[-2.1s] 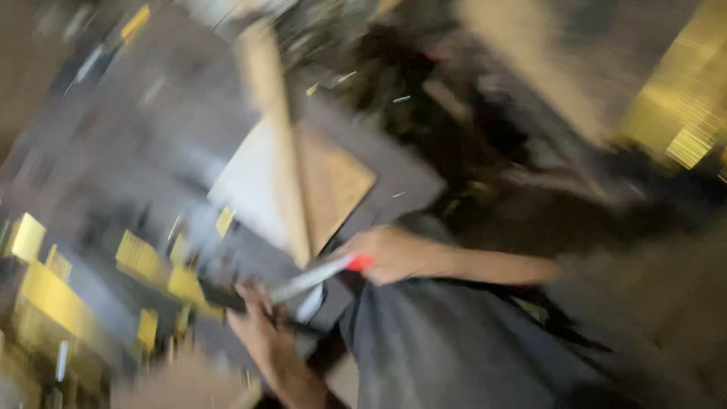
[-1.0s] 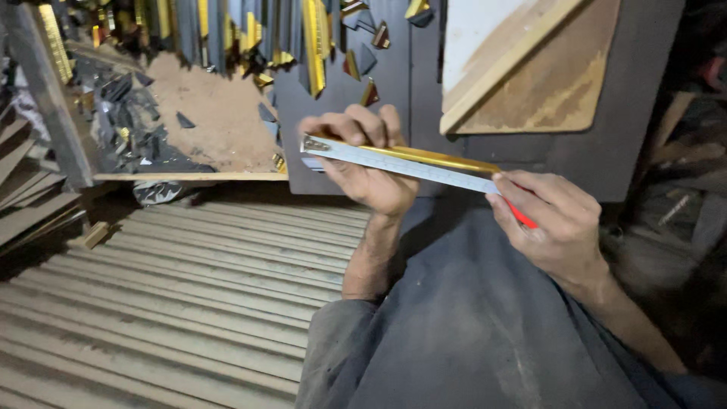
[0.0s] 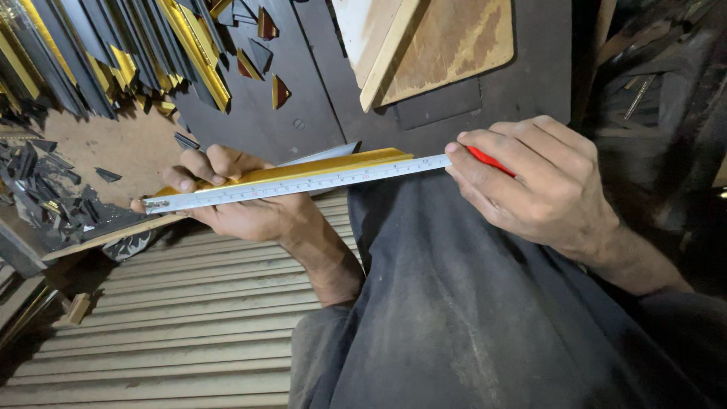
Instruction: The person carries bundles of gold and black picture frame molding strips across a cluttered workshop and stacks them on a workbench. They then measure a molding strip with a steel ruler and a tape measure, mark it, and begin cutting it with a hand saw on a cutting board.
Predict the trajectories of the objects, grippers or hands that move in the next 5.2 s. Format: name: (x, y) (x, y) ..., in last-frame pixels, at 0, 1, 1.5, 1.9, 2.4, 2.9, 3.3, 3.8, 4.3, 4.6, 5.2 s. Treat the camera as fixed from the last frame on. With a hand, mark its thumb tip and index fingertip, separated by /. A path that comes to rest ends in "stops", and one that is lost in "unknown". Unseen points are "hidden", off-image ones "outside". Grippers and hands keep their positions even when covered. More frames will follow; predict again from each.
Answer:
red tape measure: (488, 162) (455, 135) (442, 123) (442, 123) (442, 123) (442, 123) (442, 123) (428, 131) (464, 124) (457, 139) (463, 145)
gold and black molding strip: (290, 172) (336, 105) (375, 36) (375, 39) outside outside (371, 36) (236, 145) (357, 130) (372, 154) (251, 161)
wooden cutting board with diagonal fence: (420, 20) (420, 20) (420, 20) (409, 18) outside outside outside stops
left hand: (169, 201)/(194, 193) (303, 108)/(300, 94) (355, 86)/(349, 75) (356, 86)/(351, 76) (302, 121)/(301, 115) (302, 123)/(300, 117) (324, 116)/(300, 101) (237, 139)/(242, 118) (371, 126)/(362, 115) (402, 135)/(395, 126) (230, 152)/(248, 143)
right hand: (455, 161)/(456, 151) (388, 101)/(368, 83) (408, 60)/(376, 33) (404, 52)/(375, 36) unknown

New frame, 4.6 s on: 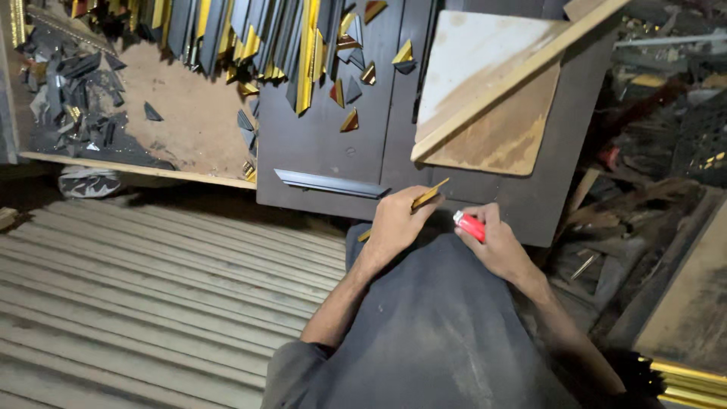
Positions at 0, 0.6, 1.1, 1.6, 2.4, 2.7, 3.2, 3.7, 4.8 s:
red tape measure: (470, 227) (482, 231) (478, 249) (470, 239) (496, 251) (493, 252) (487, 257) (482, 256) (461, 212)
gold and black molding strip: (409, 207) (324, 166) (367, 181) (375, 191) (330, 203) (329, 206) (323, 209) (321, 209) (436, 132)
left hand: (440, 203)/(435, 195) (317, 152)/(326, 153) (287, 175)/(300, 163) (311, 180)/(307, 162) (220, 193)/(260, 190) (228, 189)/(258, 193) (227, 192)/(256, 197) (225, 189)/(253, 196) (403, 144)/(401, 137)
right hand: (457, 231)/(474, 212) (460, 227)/(465, 213) (450, 241)/(453, 226) (439, 239)/(441, 219) (468, 228)/(474, 224) (467, 228)/(474, 224) (470, 228)/(476, 227) (467, 234)/(474, 229) (464, 121)/(462, 119)

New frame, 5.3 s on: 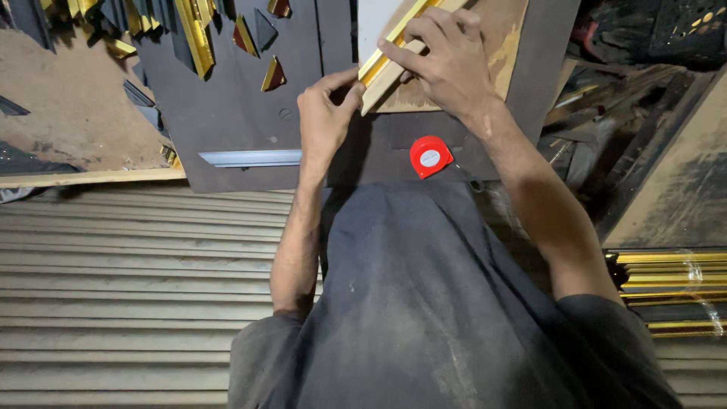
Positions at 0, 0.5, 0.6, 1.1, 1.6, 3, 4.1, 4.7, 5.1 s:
red tape measure: (429, 157) (429, 157) (429, 157) (429, 157) (429, 157) (429, 157) (427, 118) (420, 110) (455, 152)
gold and black molding strip: (394, 41) (390, 49) (391, 52) (380, 36) hidden hidden (263, 60) (382, 78) (250, 116)
wooden cutting board with diagonal fence: (437, 40) (437, 40) (437, 40) (437, 27) hidden hidden (425, 24) stops
left hand: (359, 85)/(355, 68) (357, 89)/(355, 87) (357, 92)/(355, 90) (336, 95)/(337, 90) (323, 88)/(322, 83) (278, 108)/(276, 101) (266, 45)/(279, 41) (414, 110)/(402, 78) (245, 83)/(254, 85)

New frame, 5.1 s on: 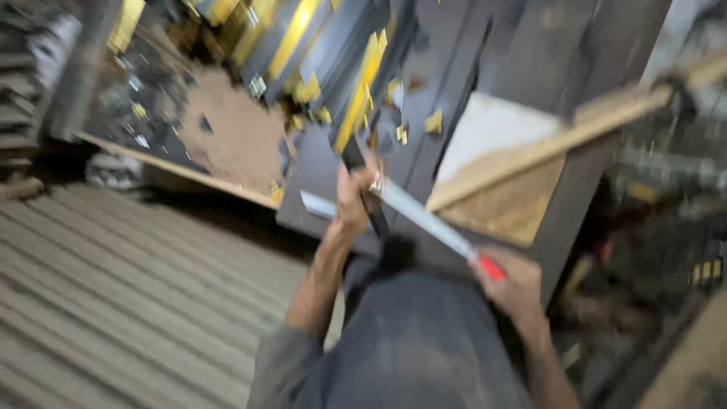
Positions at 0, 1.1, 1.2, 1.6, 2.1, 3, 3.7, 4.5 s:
red tape measure: (491, 268) (469, 292) (467, 289) (487, 292) (479, 293) (469, 292) (495, 286) (489, 292)
gold and black molding strip: (366, 187) (386, 220) (387, 220) (367, 212) (360, 211) (386, 222) (343, 228) (338, 236)
left hand: (375, 168)/(377, 173) (335, 193)/(336, 180) (336, 191)/(333, 178) (322, 197)/(316, 186) (323, 194)/(320, 181) (334, 204)/(312, 180) (256, 202)/(284, 209) (247, 204)/(278, 212)
right hand: (473, 259)/(481, 251) (450, 279)/(459, 270) (451, 281)/(460, 272) (466, 279)/(476, 268) (460, 282)/(469, 271) (451, 285)/(459, 274) (464, 278)/(475, 271) (471, 276)/(474, 273)

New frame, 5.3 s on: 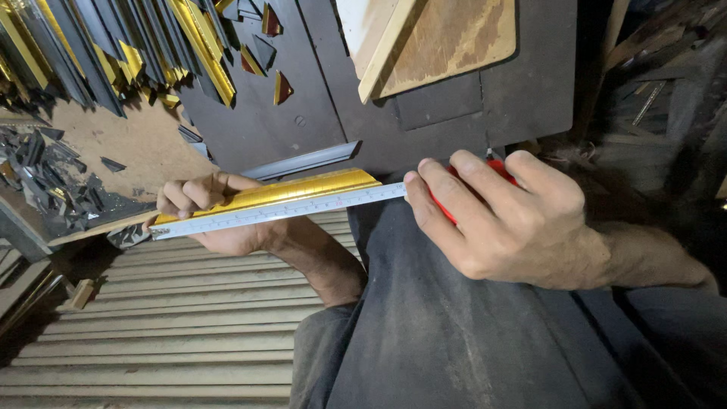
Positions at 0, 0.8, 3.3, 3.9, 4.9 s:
red tape measure: (460, 191) (465, 193) (435, 132) stops
gold and black molding strip: (273, 193) (297, 154) outside (376, 6) outside
wooden cutting board with diagonal fence: (424, 23) (424, 23) outside outside outside
left hand: (161, 221)/(161, 218) (208, 161)/(210, 147) (304, 97)/(302, 89) (354, 62)/(355, 64) (299, 109)/(301, 101)
right hand: (420, 180)/(420, 172) (433, 195)/(434, 161) outside (399, 25)/(370, 10) outside

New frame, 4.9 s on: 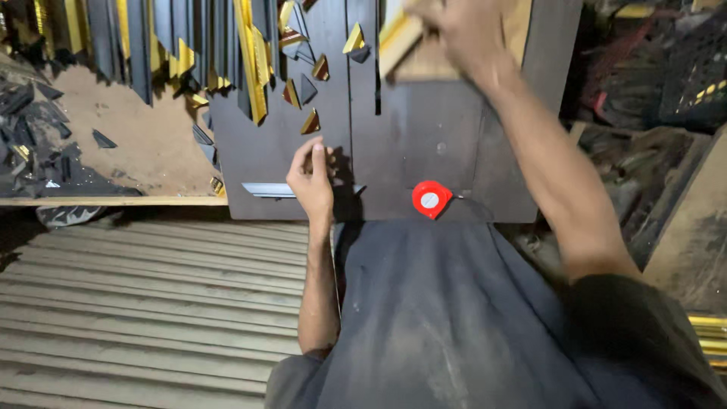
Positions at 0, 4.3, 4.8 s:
gold and black molding strip: (396, 30) (431, 98) (432, 99)
wooden cutting board with diagonal fence: (449, 25) (441, 88) (441, 88)
black metal C-clamp: hidden (464, 175) (460, 161)
left hand: (318, 147)/(320, 141) (399, 156)/(393, 132) (402, 156)/(394, 133)
right hand: (431, 43)/(413, 35) (483, 172)/(479, 167) unknown

